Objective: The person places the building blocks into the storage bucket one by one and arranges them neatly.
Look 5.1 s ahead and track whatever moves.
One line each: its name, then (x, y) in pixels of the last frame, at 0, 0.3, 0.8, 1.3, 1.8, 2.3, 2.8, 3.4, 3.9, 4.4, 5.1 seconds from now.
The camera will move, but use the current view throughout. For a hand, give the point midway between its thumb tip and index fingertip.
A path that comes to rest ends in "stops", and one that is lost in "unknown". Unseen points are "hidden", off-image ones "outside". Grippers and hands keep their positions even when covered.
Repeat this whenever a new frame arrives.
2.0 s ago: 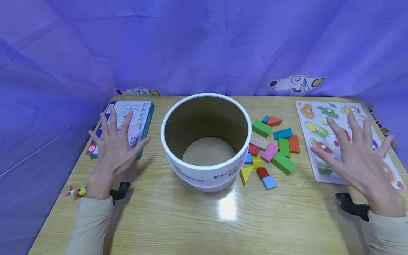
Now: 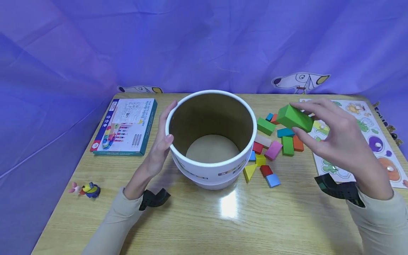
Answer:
thick green rectangular block: (295, 118) (261, 104) (224, 109) (214, 136) (223, 160) stops
thick green rectangular block: (266, 126) (266, 126) (266, 126) (266, 126) (266, 126) (266, 126) (265, 125) (264, 129) (274, 114) (267, 97) (226, 110)
right hand: (291, 120) (258, 106) (219, 109) (217, 110) (263, 101) (269, 117) (261, 126) (258, 128) (274, 113) (271, 102) (229, 111)

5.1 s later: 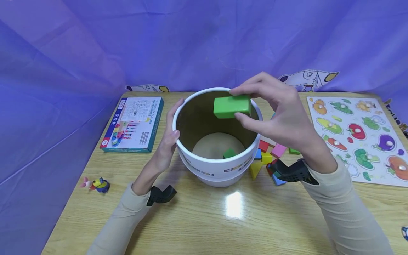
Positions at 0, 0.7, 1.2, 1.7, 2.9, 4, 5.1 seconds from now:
thick green rectangular block: (232, 107) (207, 148) stops
teal rectangular block: (291, 130) (291, 130) (294, 129) (296, 125) (241, 116) (237, 153) (237, 153)
flat green rectangular block: (295, 150) (295, 150) (295, 150) (295, 150) (295, 150) (295, 150) (293, 134)
right hand: (235, 107) (281, 105) (294, 129) (295, 125) (244, 118) (294, 139) (285, 135)

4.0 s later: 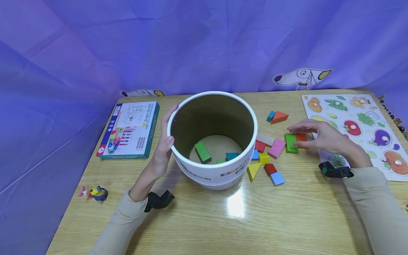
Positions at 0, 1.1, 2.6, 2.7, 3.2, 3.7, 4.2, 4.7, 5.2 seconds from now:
flat green rectangular block: (291, 143) (288, 134) (224, 122) (225, 121) (227, 148) stops
pink rectangular block: (277, 148) (277, 148) (277, 148) (277, 148) (277, 148) (277, 148) (275, 145) (281, 139) (279, 106)
right hand: (289, 138) (280, 135) (219, 124) (219, 124) (239, 116) (270, 131) (272, 146) (278, 139) (281, 108)

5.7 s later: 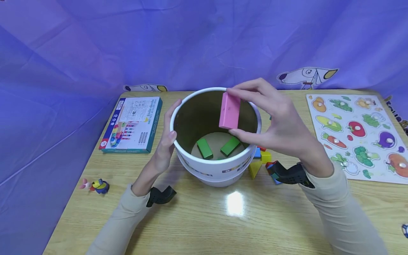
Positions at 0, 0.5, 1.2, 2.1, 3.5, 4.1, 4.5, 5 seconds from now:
pink rectangular block: (229, 110) (223, 112) (214, 142) stops
plain wooden rectangular block: hidden hidden hidden (268, 136) (284, 127) (251, 106) (234, 107) (231, 109)
right hand: (230, 114) (223, 114) (241, 110) (265, 138) (279, 128) (251, 111) (233, 111) (230, 112)

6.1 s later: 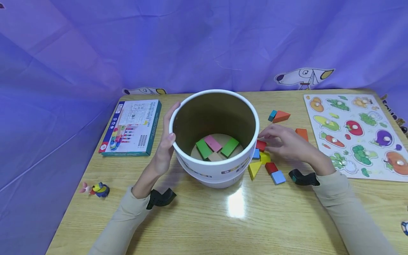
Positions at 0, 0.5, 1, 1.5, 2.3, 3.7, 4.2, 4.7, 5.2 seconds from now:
red rectangular block: (261, 145) (261, 143) (273, 143) (277, 131) (232, 107) (230, 155) stops
blue square block: (256, 154) (256, 154) (256, 154) (256, 154) (256, 154) (256, 154) (256, 154) (267, 148) (270, 149)
yellow cube block: (265, 158) (265, 158) (265, 158) (265, 158) (265, 158) (265, 158) (265, 158) (277, 156) (281, 156)
right hand: (260, 144) (255, 144) (270, 145) (274, 131) (233, 110) (264, 136) (250, 153) (265, 149) (266, 149)

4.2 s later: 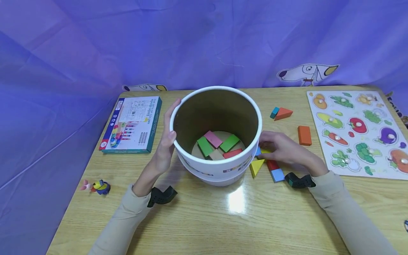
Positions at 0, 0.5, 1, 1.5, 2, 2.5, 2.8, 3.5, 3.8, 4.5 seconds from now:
blue square block: (258, 152) (269, 146) (272, 147) (286, 128) (253, 102) (237, 111) (226, 145) (218, 153) stops
yellow cube block: (266, 152) (280, 154) (285, 155) (285, 155) (285, 155) (285, 155) (285, 155) (285, 155) (285, 155) hidden
right hand: (252, 151) (267, 147) (268, 147) (282, 131) (252, 107) (235, 114) (236, 114) (276, 133) (265, 161) (252, 170)

